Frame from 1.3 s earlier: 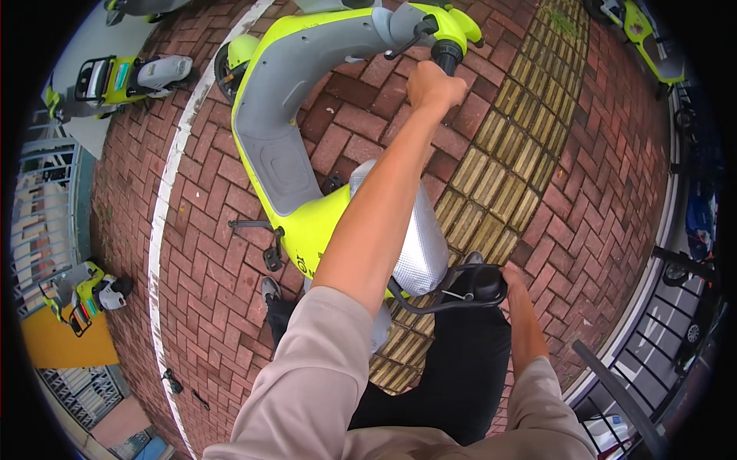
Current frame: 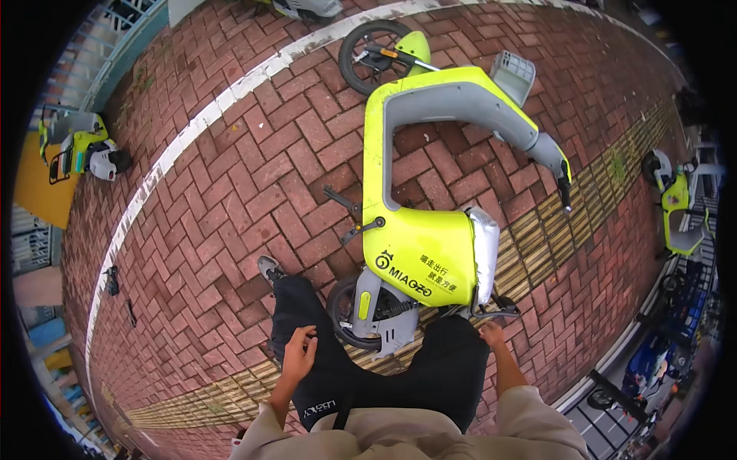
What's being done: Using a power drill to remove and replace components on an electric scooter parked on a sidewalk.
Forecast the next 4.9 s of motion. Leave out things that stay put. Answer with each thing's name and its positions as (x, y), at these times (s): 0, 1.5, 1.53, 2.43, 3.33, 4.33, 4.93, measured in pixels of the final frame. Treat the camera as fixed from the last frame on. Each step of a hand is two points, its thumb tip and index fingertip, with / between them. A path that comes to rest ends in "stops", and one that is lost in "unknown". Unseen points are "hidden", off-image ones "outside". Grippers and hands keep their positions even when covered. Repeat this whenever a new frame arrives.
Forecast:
teal cordless power drill: (112, 279) (112, 279) (112, 279) (112, 275) (92, 330) (118, 271) (188, 231)
black metal kickstand: hidden (89, 328) (89, 328) (123, 313) (76, 296) (110, 152) (281, 201)
worn grey metal kickstand: hidden (90, 328) (90, 328) (124, 311) (77, 293) (113, 151) (274, 198)
left hand: (315, 339)/(314, 329) (108, 358)/(109, 358) (108, 356)/(109, 356) (132, 306)/(129, 304) (84, 289)/(88, 291) (122, 159)/(126, 149) (265, 200)/(267, 201)
right hand: (482, 327)/(483, 322) (69, 263)/(72, 262) (68, 266)/(71, 265) (112, 271)/(111, 265) (83, 325)/(84, 327) (108, 275)/(110, 283) (178, 231)/(173, 238)

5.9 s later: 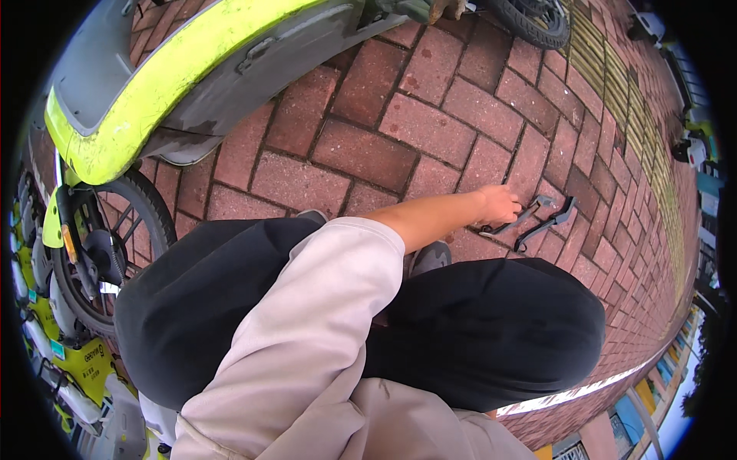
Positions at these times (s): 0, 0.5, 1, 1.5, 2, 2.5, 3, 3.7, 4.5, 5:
teal cordless power drill: (544, 300) (565, 283) (427, 124) (390, 102) (384, 103) (383, 97) (387, 106) (436, 201) (381, 105) (376, 108)
left hand: (489, 217)/(503, 218) (489, 250)/(519, 207) (365, 188)/(370, 121) (338, 175)/(340, 108) (333, 174)/(333, 105) (327, 175)/(329, 94) (332, 183)/(332, 107) (398, 249)/(391, 196) (333, 172)/(334, 108) (327, 175)/(328, 109)
right hand: (559, 297)/(559, 289) (589, 275)/(581, 253) (430, 104)/(413, 102) (400, 83)/(386, 86) (397, 82)/(375, 75) (392, 73)/(376, 75) (391, 82)/(377, 81) (439, 191)/(426, 179) (382, 90)/(366, 80) (378, 92)/(363, 83)

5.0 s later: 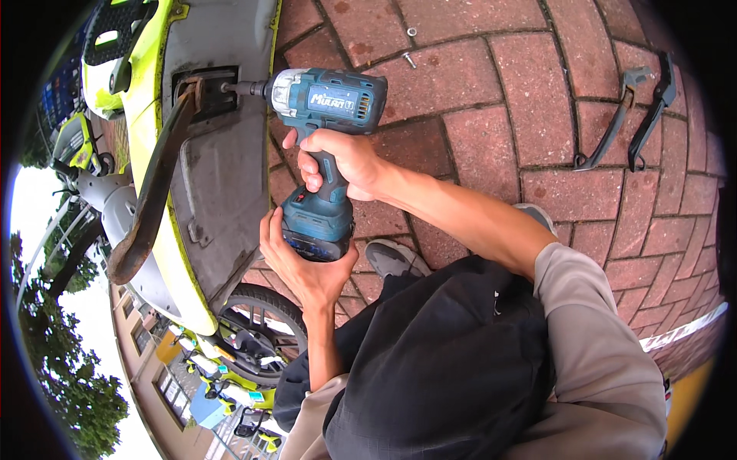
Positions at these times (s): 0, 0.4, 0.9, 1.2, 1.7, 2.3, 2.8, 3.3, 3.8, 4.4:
teal cordless power drill: (326, 147) (309, 158) (331, 158) (371, 162) (563, 174) (514, 154) (346, 132) (336, 123) (332, 121) (302, 156)
rusty metal kickstand: (158, 178) (158, 178) (158, 178) (158, 178) (158, 178) (158, 178) (165, 161) (166, 159) (168, 154) (160, 157)
small silver bolt with washer: hidden hidden hidden (237, 81) (460, 47) (444, 52) stops
left hand: (342, 238)/(279, 208) (313, 271)/(247, 221) (329, 258)/(265, 216) (366, 257)/(301, 221) (481, 242)/(463, 181) (414, 234)/(334, 173) (109, 298)/(87, 178) (113, 315)/(83, 167) (116, 328)/(83, 171) (82, 283)/(141, 219)
right hand: (304, 143)/(287, 146) (285, 138)/(275, 144) (293, 141)/(291, 150) (343, 139)/(313, 140) (514, 142)/(493, 130) (454, 136)/(431, 125) (308, 151)/(286, 148) (304, 140)/(279, 141) (292, 148)/(274, 143) (253, 155)/(253, 158)

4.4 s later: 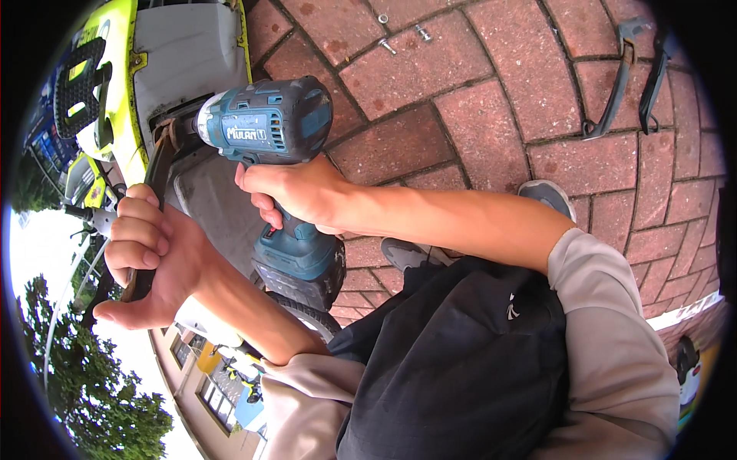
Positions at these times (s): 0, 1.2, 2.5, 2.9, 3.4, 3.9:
teal cordless power drill: (280, 178) (702, 213) hidden hidden hidden hidden
rusty metal kickstand: (150, 207) (451, 143) outside stops
black metal kickstand: (654, 80) (654, 80) (646, 57) (665, 60) (345, 99) (290, 233)
left hand: (105, 326)/(146, 262) (527, 148)/(506, 158) (650, 98)/(641, 86) (661, 63)/(653, 59) (403, 89)/(326, 62) (314, 183)/(294, 175)
right hand: (239, 182)/(241, 184) (697, 183)/(686, 143) unknown

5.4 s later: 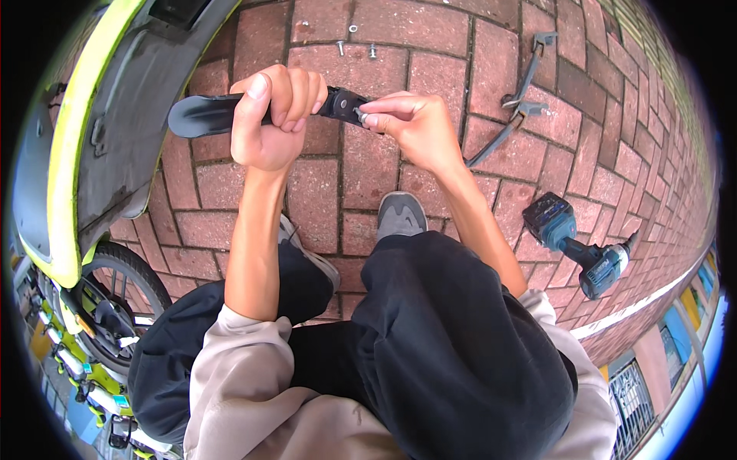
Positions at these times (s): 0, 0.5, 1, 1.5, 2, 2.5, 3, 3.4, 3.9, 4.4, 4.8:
teal cordless power drill: (579, 251) (579, 251) (579, 251) (585, 225) (452, 151) (444, 148) (395, 120) (296, 98) (228, 132) (225, 152) (227, 146)
black metal kickstand: (276, 107) (298, 109) (303, 95) (294, 70) (204, 82) (203, 93) (191, 101) (226, 54) (243, 11) (224, 17) (230, 2)
small silver bolt with washer: (362, 115) (353, 107) (343, 99) (350, 83) (331, 47) (342, 60) hidden hidden hidden hidden hidden
left hand: (252, 81)/(273, 121) (305, 85)/(301, 121) (317, 67)/(310, 95) (267, 24)/(267, 74) (72, 85)/(127, 137) (85, 98)/(142, 147) (168, 65)/(199, 121) outside/(247, 29) outside/(214, 2) outside/(187, 13) outside/(187, 0)
right hand: (369, 119)/(364, 107) (374, 109)/(388, 99) (534, 256)/(550, 248) (583, 211)/(597, 193) (433, 169)/(414, 138) (423, 170)/(405, 150) (373, 143)/(364, 122) (279, 101)/(269, 88) (259, 64)/(235, 67) (260, 64)/(237, 82) (261, 63)/(244, 84)

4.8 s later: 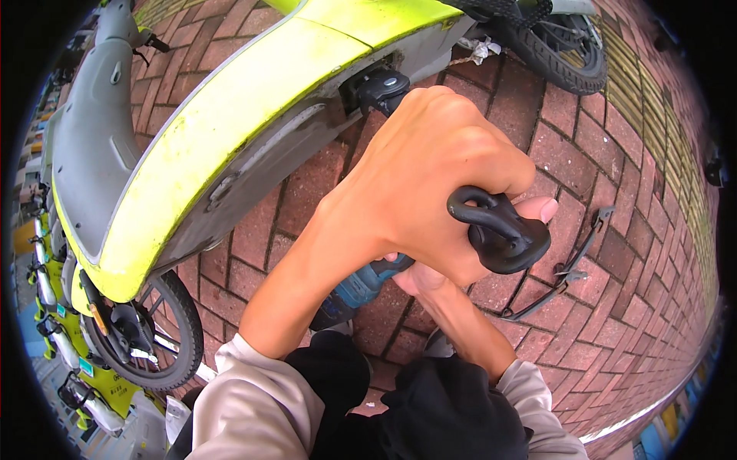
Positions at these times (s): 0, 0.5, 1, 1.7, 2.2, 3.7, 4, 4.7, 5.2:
teal cordless power drill: (366, 278) (370, 269) (441, 261) (533, 341) (510, 340) (461, 277) (441, 256) (415, 216) (413, 212)
black metal kickstand: (443, 161) (441, 157) (456, 169) (417, 153) stops
small silver bolt with washer: (483, 206) (483, 206) (483, 206) (472, 195) (515, 228) (384, 178) (395, 143) (389, 93) hidden
left hand: (521, 206)/(460, 190) (521, 197)/(455, 187) (508, 174)/(496, 149) (477, 199)/(468, 190) (508, 225)/(515, 218) (385, 185)/(392, 174) (371, 140)/(385, 133) (345, 102)/(368, 105) (374, 180)/(361, 205)
right hand: (418, 211)/(390, 216) (421, 206)/(385, 207) (436, 262)/(423, 239) (534, 341)/(536, 320) (500, 347)/(497, 322) (447, 297)/(433, 277) (420, 268)/(409, 247) (388, 222)/(382, 202) (382, 217)/(381, 206)

